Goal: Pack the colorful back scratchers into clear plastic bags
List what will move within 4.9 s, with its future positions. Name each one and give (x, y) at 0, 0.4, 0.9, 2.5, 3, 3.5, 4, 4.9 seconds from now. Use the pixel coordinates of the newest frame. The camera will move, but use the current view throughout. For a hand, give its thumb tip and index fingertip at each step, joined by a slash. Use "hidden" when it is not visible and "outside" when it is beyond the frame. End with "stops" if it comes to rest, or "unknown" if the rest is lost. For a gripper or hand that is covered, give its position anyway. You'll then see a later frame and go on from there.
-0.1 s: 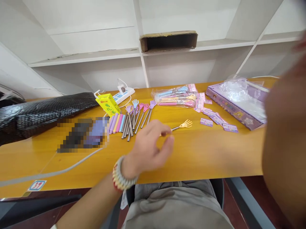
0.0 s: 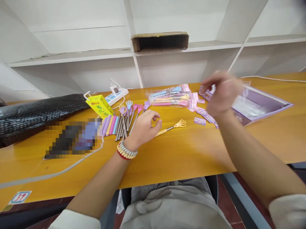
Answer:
yellow back scratcher: (167, 130) (167, 130) (166, 123) (167, 122) (167, 122) (165, 123) (165, 120) (162, 121)
left hand: (162, 123)/(161, 122) (164, 135)/(160, 132) (161, 126)/(158, 126) unknown
right hand: (195, 93)/(188, 96) (172, 124)/(172, 120) (171, 122)/(172, 122) (172, 121)/(173, 121) (172, 121)/(173, 121) (171, 122)/(171, 121) (171, 119)/(171, 117) (175, 111)/(174, 114)

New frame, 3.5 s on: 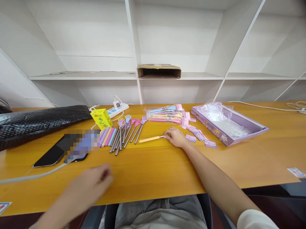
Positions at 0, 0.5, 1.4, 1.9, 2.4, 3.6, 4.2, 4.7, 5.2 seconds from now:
clear plastic bag: hidden hidden hidden hidden hidden hidden hidden (221, 117) (185, 118)
left hand: (120, 176)/(117, 181) (157, 138)/(157, 136) (156, 138)/(155, 138) (156, 138)/(156, 138) (157, 141)/(159, 139) stops
right hand: (165, 137)/(165, 136) (165, 135)/(165, 132) (168, 128)/(168, 130) (168, 130)/(169, 131) (171, 127)/(169, 126) unknown

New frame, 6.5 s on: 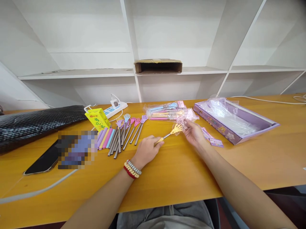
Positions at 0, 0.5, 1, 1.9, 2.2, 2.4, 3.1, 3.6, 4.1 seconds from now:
yellow back scratcher: (164, 138) (162, 137) (161, 136) (161, 136) (160, 135) (160, 135) (165, 136) (177, 132) (178, 128)
clear plastic bag: (183, 118) (180, 119) (184, 121) (182, 119) (186, 120) (183, 120) (181, 121) (190, 119) (185, 115)
left hand: (162, 142)/(163, 141) (162, 140)/(162, 137) (160, 140)/(160, 137) (160, 140)/(160, 135) (159, 139)/(160, 135) (159, 139)/(160, 135) (162, 142)/(162, 132) (165, 149)/(161, 152) (170, 153)/(162, 149)
right hand: (186, 120)/(186, 119) (185, 119)/(184, 121) (189, 119)/(188, 119) (189, 118)/(187, 119) (192, 118)/(191, 119) (189, 119)/(188, 120) (176, 127)/(173, 129) (188, 119)/(187, 120) (171, 135)/(168, 136)

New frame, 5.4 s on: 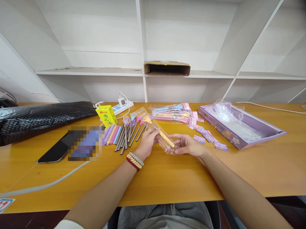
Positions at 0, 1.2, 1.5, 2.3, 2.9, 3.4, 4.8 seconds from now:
yellow back scratcher: (159, 132) (159, 132) (159, 132) (160, 129) (155, 127) (154, 127) (168, 125)
clear plastic bag: (156, 129) (158, 132) (158, 132) (160, 130) (155, 128) (154, 127) (168, 122)
left hand: (161, 129)/(159, 133) (163, 132)/(162, 135) (164, 132)/(162, 135) (168, 137)/(165, 132) (164, 134)/(160, 129) (164, 134)/(160, 130) (171, 145)/(171, 134)
right hand: (176, 153)/(166, 138) (169, 153)/(165, 140) (170, 151)/(165, 140) (168, 150)/(166, 138) (169, 159)/(167, 150) (170, 153)/(168, 154) (174, 138)/(177, 140)

